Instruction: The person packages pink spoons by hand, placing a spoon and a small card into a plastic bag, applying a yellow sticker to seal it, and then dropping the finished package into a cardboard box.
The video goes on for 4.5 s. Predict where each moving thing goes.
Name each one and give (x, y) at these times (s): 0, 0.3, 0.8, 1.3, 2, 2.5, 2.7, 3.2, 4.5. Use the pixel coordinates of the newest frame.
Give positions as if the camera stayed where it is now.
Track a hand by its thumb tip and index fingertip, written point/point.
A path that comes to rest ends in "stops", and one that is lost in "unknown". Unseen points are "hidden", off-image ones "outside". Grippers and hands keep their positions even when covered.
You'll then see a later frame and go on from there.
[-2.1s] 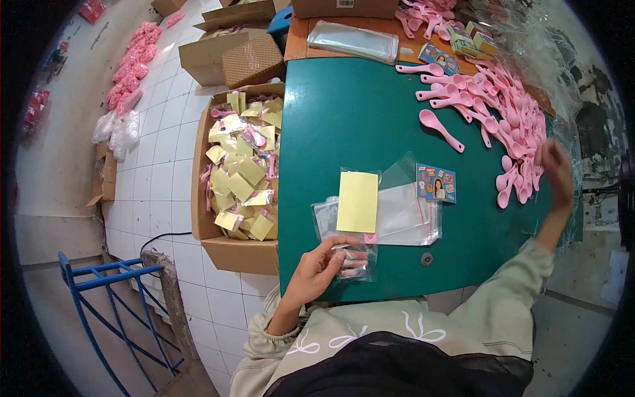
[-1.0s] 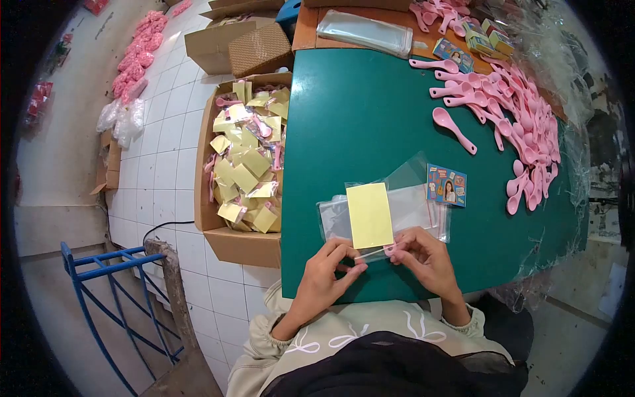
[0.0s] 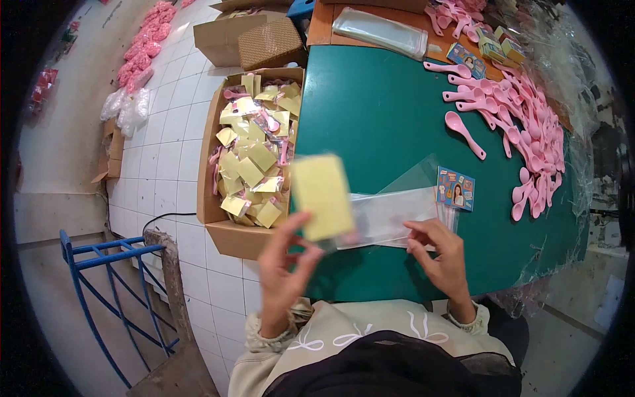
clear packet with yellow card and pink spoon: (324, 201) (250, 174) stops
pink plastic spoon: (463, 133) (463, 133) (466, 130) (456, 148) (448, 152) (433, 171) (411, 194) (354, 216) (399, 237)
blue printed card with yellow back: (455, 189) (455, 189) (455, 189) (455, 189) (455, 189) (455, 189) (455, 189) (456, 184) (433, 222)
clear plastic bag: (402, 194) (402, 194) (403, 193) (404, 189) (406, 193) (412, 190) (412, 190) (378, 189) (408, 229)
left hand: (318, 250)/(302, 212) (234, 202)/(212, 178) (416, 186)/(410, 165) (411, 169)/(404, 169) (414, 165)/(417, 162) (416, 167)/(423, 175) (414, 164)/(427, 176) (373, 167)/(395, 175) (424, 220)/(430, 207)
right hand: (412, 243)/(409, 224) (475, 183)/(475, 169) (469, 149)/(474, 134) (475, 145)/(469, 127) (465, 141)/(479, 118) (455, 147)/(463, 133) (473, 183)/(439, 152) (462, 201)/(465, 166) (439, 222)/(440, 193)

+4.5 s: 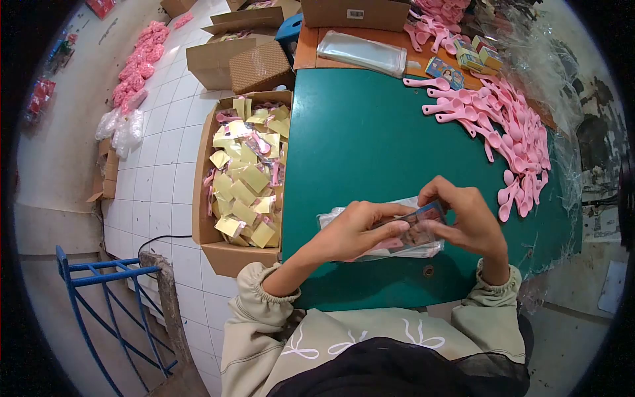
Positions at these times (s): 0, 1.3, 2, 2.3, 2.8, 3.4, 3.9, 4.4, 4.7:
pink plastic spoon: (385, 242) (395, 242) (379, 206) (379, 206) (380, 206) (378, 212) (377, 214) (376, 215) (377, 220)
blue printed card with yellow back: (415, 225) (395, 223) (366, 197) (364, 196) (365, 197) (364, 203) (364, 203) (363, 205) (364, 210)
clear plastic bag: (392, 233) (398, 230) (368, 212) (367, 211) (368, 213) (366, 217) (367, 219) stops
left hand: (406, 225)/(412, 213) (356, 236)/(353, 187) (363, 263)/(345, 226) (368, 268)/(352, 225) (355, 266)/(347, 236) (356, 258)/(345, 224) (355, 253)/(362, 234) (355, 256)/(368, 252) (346, 262)/(360, 254)
right hand: (421, 225)/(420, 198) (423, 234)/(422, 223) (383, 259)/(375, 243) (389, 236)/(376, 222) (380, 274)/(381, 261) (368, 284)/(366, 272) (516, 230)/(521, 222) (435, 232)/(442, 201) (385, 255)/(387, 244)

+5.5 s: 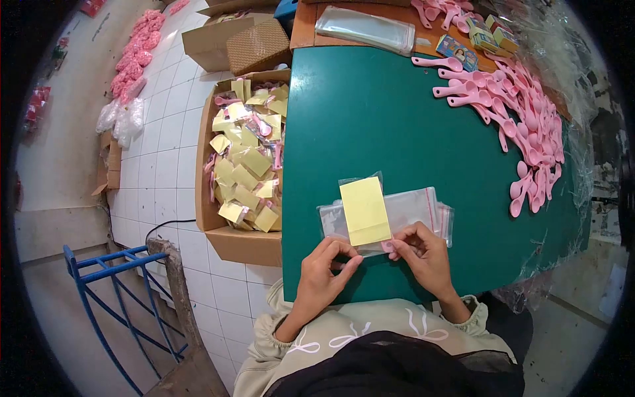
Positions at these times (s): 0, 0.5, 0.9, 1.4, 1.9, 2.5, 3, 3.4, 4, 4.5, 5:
pink plastic spoon: (380, 220) (378, 224) (346, 221) hidden hidden hidden hidden hidden hidden hidden hidden
blue printed card with yellow back: (365, 210) (362, 215) (329, 208) (237, 181) (244, 205) stops
clear plastic bag: (366, 215) (363, 219) (331, 214) (237, 183) (246, 207) stops
pink plastic spoon: hidden hidden hidden hidden (469, 128) (465, 181) (452, 187) (452, 181) (438, 187) (382, 211) (367, 204)
blue printed card with yellow back: (456, 52) (456, 52) (456, 52) (456, 52) (456, 52) (456, 52) (456, 52) (456, 52) (456, 52) (456, 52) (470, 50)
clear plastic bag: (385, 214) (385, 214) (385, 214) (385, 214) (385, 214) (386, 221) (396, 212) (402, 208) (406, 210) (381, 205) (381, 178)
left hand: (358, 261)/(352, 254) (357, 262)/(351, 244) (323, 261)/(312, 221) (242, 198)/(234, 187) (306, 164)/(308, 156) (402, 197)/(401, 190) (403, 185)/(398, 173) (408, 190)/(406, 172) (412, 183)/(411, 193) (369, 188)/(396, 192) (375, 155)/(390, 160)
right hand: (395, 243)/(397, 241) (395, 243)/(392, 226) (437, 181)/(439, 160) (447, 107)/(448, 82) (471, 135)/(471, 124) (482, 158)/(486, 135) (466, 163)/(472, 150) (474, 169)/(487, 155) (455, 177)/(472, 160) (471, 52)/(474, 47) (483, 50)/(485, 42)

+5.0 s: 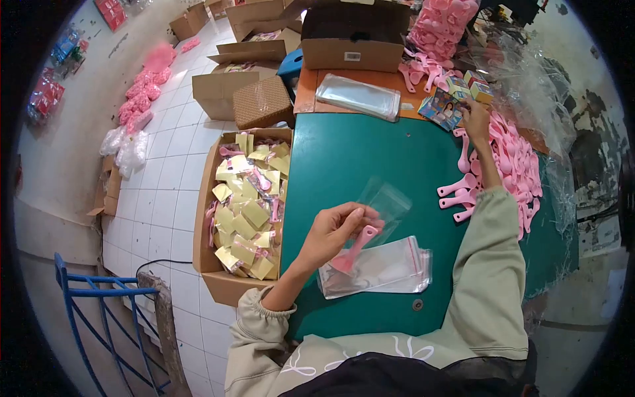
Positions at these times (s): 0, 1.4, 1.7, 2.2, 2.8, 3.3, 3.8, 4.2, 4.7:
pink plastic spoon: (355, 249) (374, 265) (373, 260) (381, 253) (380, 232) stops
blue printed card with yellow back: (447, 109) (393, 253) (380, 248) (380, 238) (367, 224) stops
clear plastic bag: (367, 228) (380, 259) (382, 252) (385, 242) (369, 237) stops
left hand: (361, 209)/(374, 213) (387, 247)/(380, 201) (351, 253)/(352, 212) (356, 254)/(350, 205) (358, 257)/(344, 226) (359, 281)/(352, 249) (357, 271)/(351, 237) (351, 272)/(357, 254) (358, 273)/(367, 268)
right hand: (459, 108)/(461, 100) (397, 256)/(407, 244) (401, 242)/(411, 234) (405, 237)/(415, 238) (389, 271)/(381, 246) (376, 294)/(377, 280) (368, 298)/(368, 287) (508, 213)/(510, 207) (398, 276)/(397, 242)

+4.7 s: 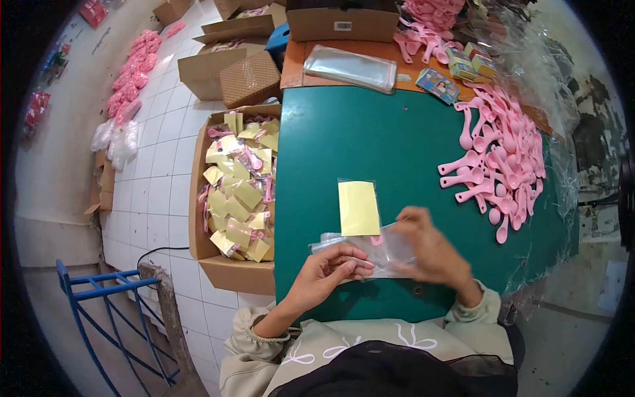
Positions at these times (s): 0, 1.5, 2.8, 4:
pink plastic spoon: (373, 216) (366, 230) hidden hidden
blue printed card with yellow back: (359, 208) (352, 222) hidden hidden
pink plastic spoon: (459, 164) (459, 164) (422, 223) (428, 205)
clear plastic bag: (365, 253) (365, 253) (379, 246) (378, 234)
left hand: (354, 262)/(363, 256) (347, 260)/(339, 229) (389, 222)/(386, 216) (388, 217)/(392, 200)
right hand: (397, 262)/(395, 227) (390, 238)/(386, 220) (432, 201)/(435, 192) (453, 195)/(468, 184)

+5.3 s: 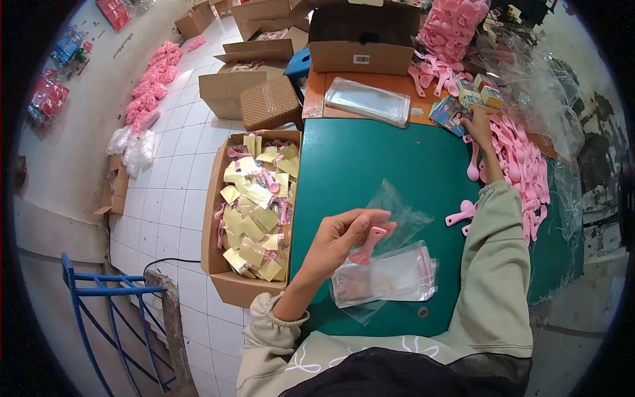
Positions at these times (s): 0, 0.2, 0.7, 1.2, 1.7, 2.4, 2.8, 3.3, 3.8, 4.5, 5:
pink plastic spoon: (367, 246) (369, 246) (374, 253) (381, 271) (386, 262) (392, 221) (385, 189) (385, 190) hidden hidden (378, 203)
blue printed card with yellow back: (451, 114) (461, 116) (432, 234) (410, 259) (394, 240) (390, 207) (374, 180) (374, 181) (374, 182) (373, 193) (370, 191)
clear plastic bag: (385, 226) (386, 225) (391, 245) (394, 264) (391, 251) (396, 213) (377, 199) (377, 199) (376, 200) (373, 206) (370, 208)
left hand: (368, 215)/(385, 214) (370, 215)/(385, 214) (383, 232)/(393, 232) (394, 256)/(398, 251) (375, 252)/(380, 222) (361, 224)/(344, 186) (364, 229)/(354, 204) (368, 232)/(362, 204) (367, 224)/(364, 204) (366, 226)/(357, 198) (364, 233)/(371, 224)
right hand: (463, 118)/(467, 108) (472, 117)/(473, 106) (449, 219)/(442, 211) (410, 254)/(415, 239) (413, 240)/(423, 230) (412, 206)/(420, 203) (392, 242)/(388, 225) (384, 246)/(384, 237) (384, 245)/(384, 233) (374, 255)/(374, 249) (543, 179)/(545, 171)

